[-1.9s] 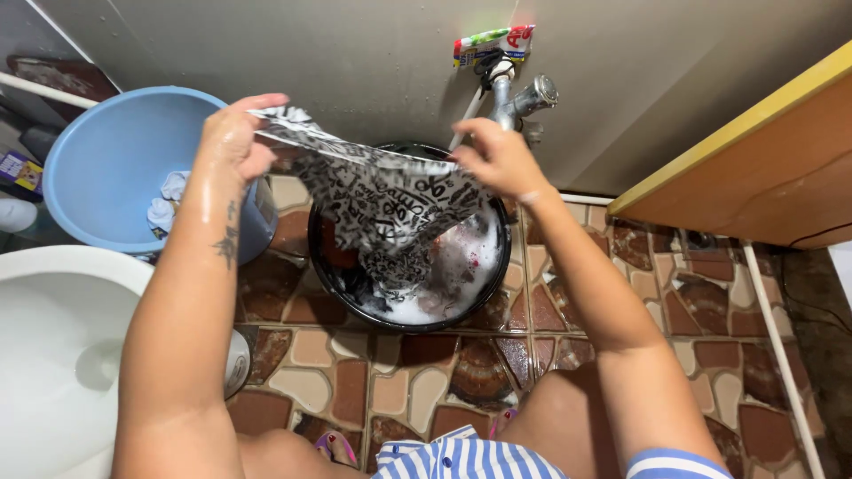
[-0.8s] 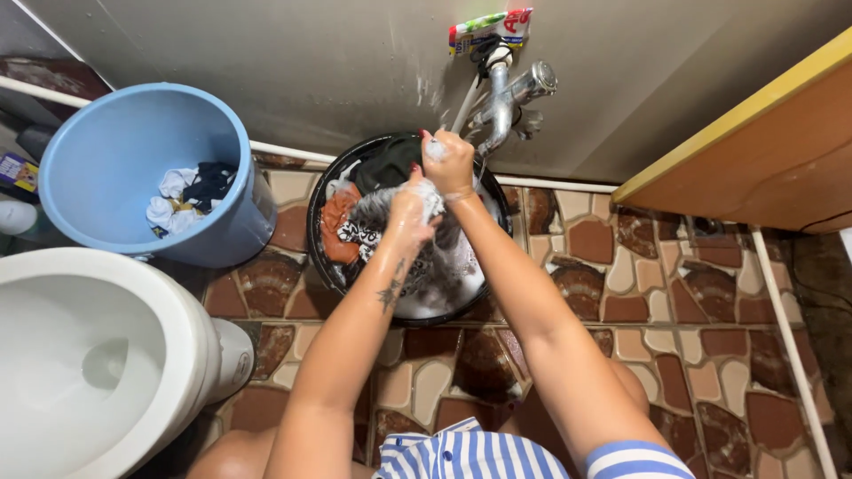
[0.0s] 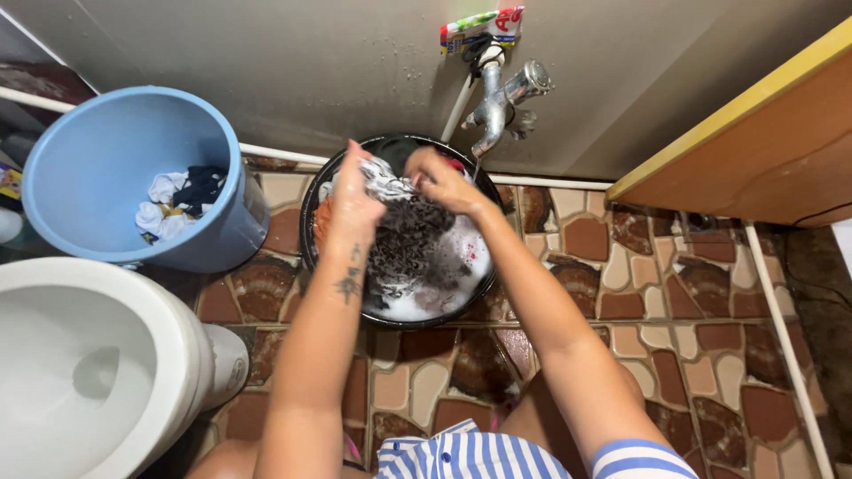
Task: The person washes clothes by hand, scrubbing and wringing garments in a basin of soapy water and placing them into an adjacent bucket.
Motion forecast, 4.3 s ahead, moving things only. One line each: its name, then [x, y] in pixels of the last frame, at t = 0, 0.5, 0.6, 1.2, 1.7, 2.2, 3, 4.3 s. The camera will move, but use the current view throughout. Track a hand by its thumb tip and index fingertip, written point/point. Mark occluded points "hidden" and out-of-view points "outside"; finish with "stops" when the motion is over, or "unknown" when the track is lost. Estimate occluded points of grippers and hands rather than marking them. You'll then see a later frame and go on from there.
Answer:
black-and-white printed garment: [402, 229] [413, 216] [417, 219] [417, 233] [397, 227] [403, 220] [400, 243] [400, 224]
left hand: [354, 141]/[368, 157] [405, 162]/[420, 180] [409, 164]/[422, 174] [401, 158]/[413, 172] [389, 155]/[388, 144] [364, 187]/[364, 154] [424, 204]/[429, 209] [378, 212]/[374, 168]
right hand: [416, 183]/[412, 174] [407, 145]/[420, 162] [416, 135]/[429, 155] [415, 151]/[428, 168] [405, 175]/[409, 172] [431, 144]/[428, 139] [546, 114]/[548, 103] [519, 75]/[527, 75]

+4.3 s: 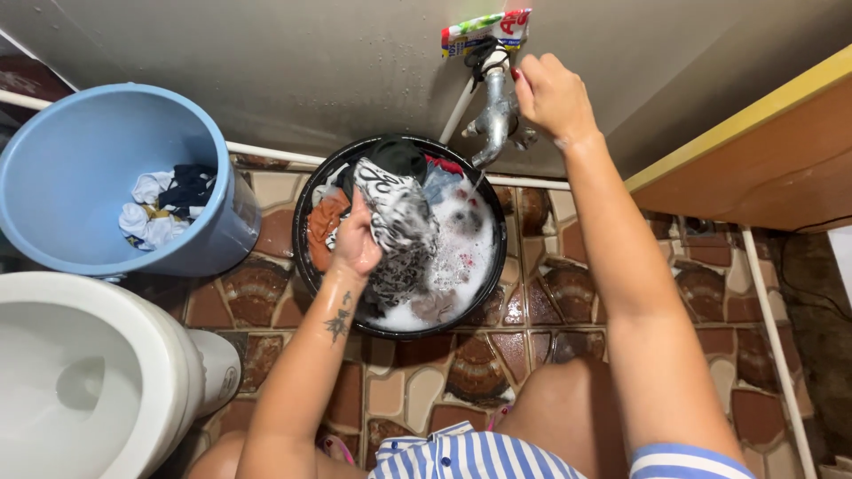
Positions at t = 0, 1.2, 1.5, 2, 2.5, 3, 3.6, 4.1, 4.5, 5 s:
black-and-white printed garment: [398, 229] [370, 235] [379, 231] [390, 217] [407, 226] [378, 239] [383, 245] [413, 236] [400, 235] [377, 238]
metal faucet knob: [539, 85] [559, 87] stops
left hand: [375, 218]/[370, 172] [408, 234]/[416, 236] [420, 226]/[429, 232] [407, 217]/[423, 216] [361, 184]/[394, 176] [423, 224]/[428, 224] [416, 231]/[424, 230] [342, 188]/[369, 193] [380, 217]/[402, 209] [388, 225]/[414, 226]
right hand: [519, 76]/[527, 76] [415, 227]/[406, 234] [422, 221]/[419, 222] [398, 255]/[398, 255] [453, 194]/[438, 176] [422, 208]/[428, 212] [426, 214]/[424, 216] [470, 184]/[471, 183] [381, 266]/[382, 264] [399, 262]/[396, 259]

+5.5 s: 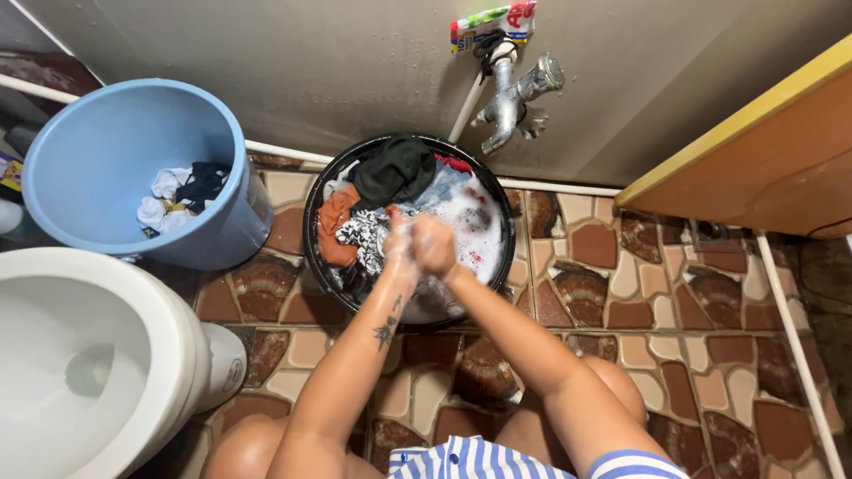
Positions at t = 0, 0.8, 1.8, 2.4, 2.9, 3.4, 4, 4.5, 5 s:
black-and-white printed garment: [377, 234] [387, 230] [383, 231] [459, 145] [400, 207] [385, 222] [410, 227] [407, 238] [422, 240]
left hand: [397, 213]/[413, 230] [404, 219]/[415, 219] [400, 193]/[417, 206] [417, 206]/[409, 192] [368, 195]/[399, 207] [287, 167]/[364, 152] [407, 212]/[423, 213] [403, 228]/[421, 231] [413, 201]/[418, 201]
right hand: [413, 224]/[414, 233] [401, 260]/[390, 270] [421, 221]/[422, 235] unknown

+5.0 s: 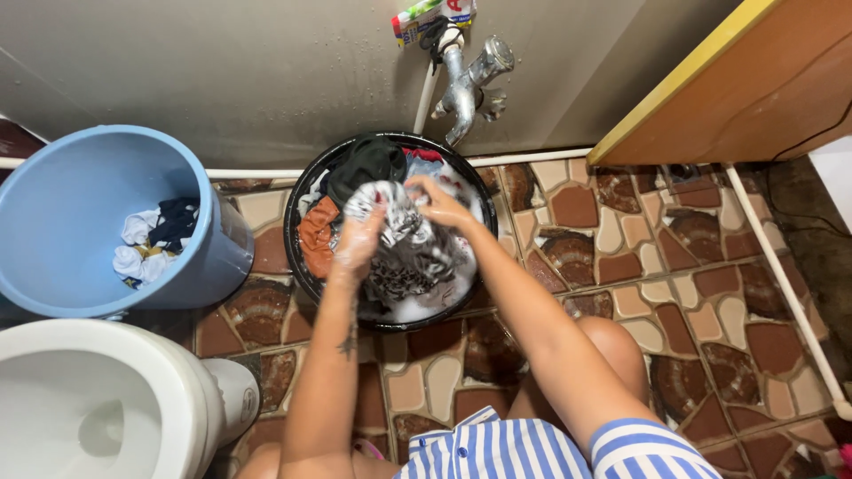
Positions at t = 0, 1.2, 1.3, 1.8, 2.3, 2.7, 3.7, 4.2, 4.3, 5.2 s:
black-and-white printed garment: [399, 239] [374, 197] [379, 222] [365, 229] [373, 226] [367, 223] [396, 219] [368, 216] [375, 219] [361, 237]
left hand: [382, 204]/[387, 203] [343, 233]/[375, 232] [338, 231]/[371, 227] [314, 210]/[347, 196] [369, 226]/[392, 221] [372, 221]/[399, 217] [342, 209]/[368, 217] [385, 217]/[403, 221] [389, 214]/[405, 221] [363, 256]/[344, 226]
right hand: [414, 204]/[415, 189] [307, 21]/[314, 17] [334, 100]/[339, 96] [417, 221]/[412, 215] [379, 199]/[388, 213] [378, 208]/[382, 223] [462, 163]/[451, 157] [380, 236]/[393, 234] [406, 192]/[418, 209] [370, 214]/[373, 213]

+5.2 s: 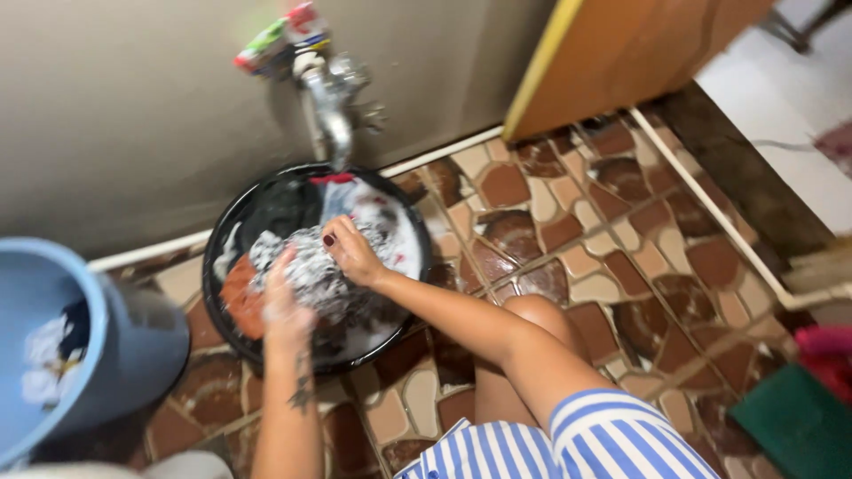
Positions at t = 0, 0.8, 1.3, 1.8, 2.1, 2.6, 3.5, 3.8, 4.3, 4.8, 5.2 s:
black-and-white printed garment: [317, 266] [348, 249] [351, 252] [356, 263] [344, 252] [329, 244] [339, 263] [333, 262] [343, 257] [336, 264] [325, 265]
left hand: [319, 285]/[294, 258] [323, 243]/[338, 241] [338, 252]/[354, 244] [305, 221]/[308, 225] [302, 230]/[279, 219] [351, 242]/[357, 245] [349, 251]/[371, 251] [343, 242]/[358, 240] [329, 230]/[348, 235] [330, 242]/[349, 259] [339, 245]/[361, 251]
right hand: [325, 241]/[328, 239] [334, 269]/[325, 264] [333, 277]/[332, 272] [368, 181]/[383, 192] [371, 209]/[373, 188] [378, 275]/[363, 242] [357, 254]/[359, 242] [345, 271]/[348, 264] [371, 197]/[374, 193] [322, 326]/[346, 320] [343, 254]/[360, 267]

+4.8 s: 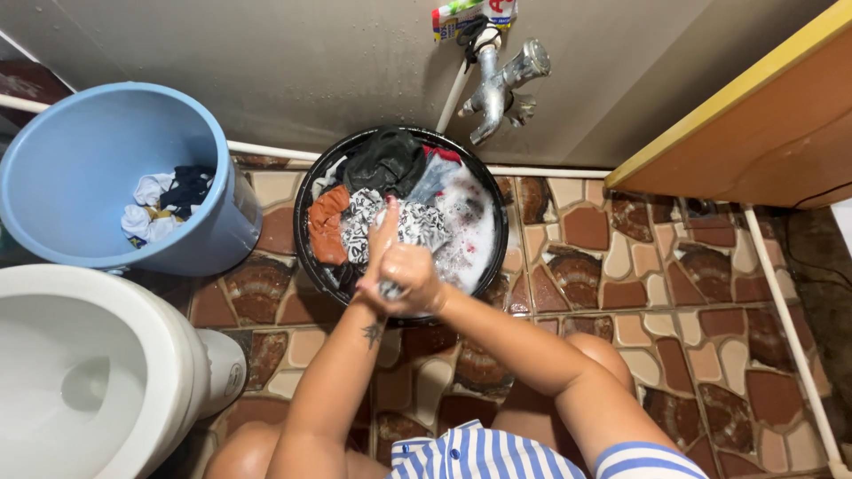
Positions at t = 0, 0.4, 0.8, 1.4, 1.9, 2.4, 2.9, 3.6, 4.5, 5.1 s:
black-and-white printed garment: [391, 229] [378, 227] [377, 229] [384, 237] [376, 237] [391, 238] [367, 235] [410, 250] [389, 227] [366, 195]
left hand: [388, 207]/[400, 228] [395, 212]/[414, 224] [403, 217]/[412, 227] [365, 212]/[342, 180] [357, 233]/[343, 209] [358, 214]/[367, 201] [383, 209]/[400, 227] [389, 235]/[384, 204] [377, 220]/[396, 214] [248, 174]/[301, 144]
right hand: [368, 284]/[390, 284] [400, 221]/[412, 238] [397, 225]/[408, 239] [419, 235]/[419, 231] [414, 234]/[417, 234] [431, 235]/[430, 200] [388, 242]/[392, 239] [440, 185]/[448, 191] [421, 222]/[417, 211] [490, 161]/[495, 154]

